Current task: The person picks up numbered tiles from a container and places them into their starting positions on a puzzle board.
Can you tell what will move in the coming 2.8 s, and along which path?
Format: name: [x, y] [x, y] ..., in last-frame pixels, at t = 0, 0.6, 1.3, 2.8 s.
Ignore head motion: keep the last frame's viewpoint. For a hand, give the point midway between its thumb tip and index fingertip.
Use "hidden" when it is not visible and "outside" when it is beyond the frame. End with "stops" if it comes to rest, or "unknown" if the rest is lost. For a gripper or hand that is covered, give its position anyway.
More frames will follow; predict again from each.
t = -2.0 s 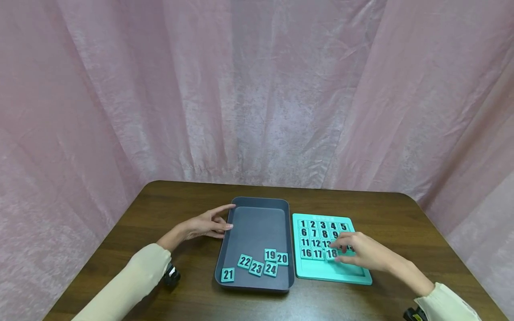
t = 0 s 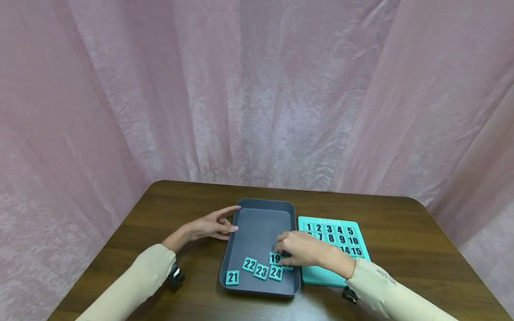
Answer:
teal number tile 19: [275, 259] [273, 256] [271, 254] [327, 255]
right hand: [274, 258] [271, 257] [268, 254] [323, 255]

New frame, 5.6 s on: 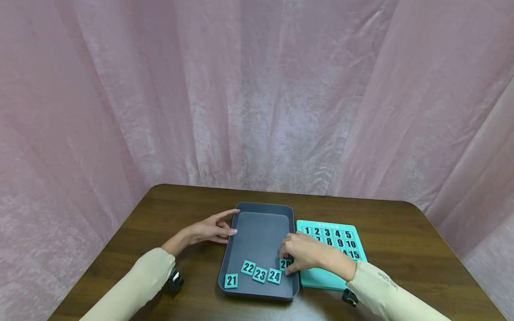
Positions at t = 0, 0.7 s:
teal number tile 20: [285, 265] [277, 255]
right hand: [282, 266] [272, 255]

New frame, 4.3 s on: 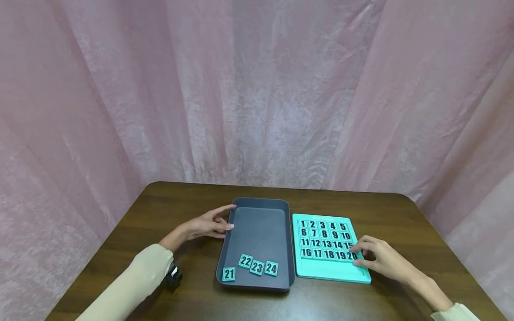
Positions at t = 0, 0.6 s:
right hand: [348, 257] [309, 242]

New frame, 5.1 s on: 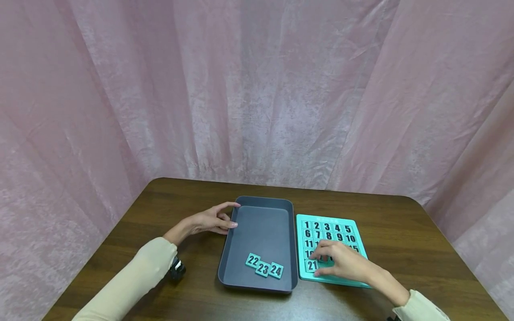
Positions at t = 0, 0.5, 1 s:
right hand: [308, 268] [306, 268] [273, 251]

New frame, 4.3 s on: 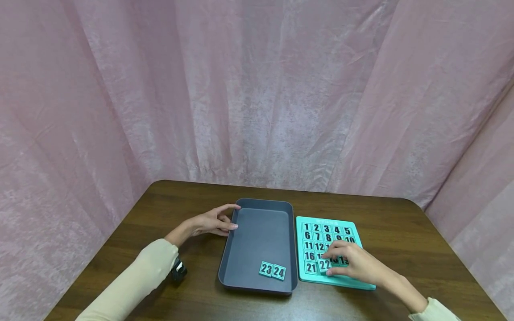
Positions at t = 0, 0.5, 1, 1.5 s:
right hand: [320, 266] [319, 269] [318, 267] [277, 260]

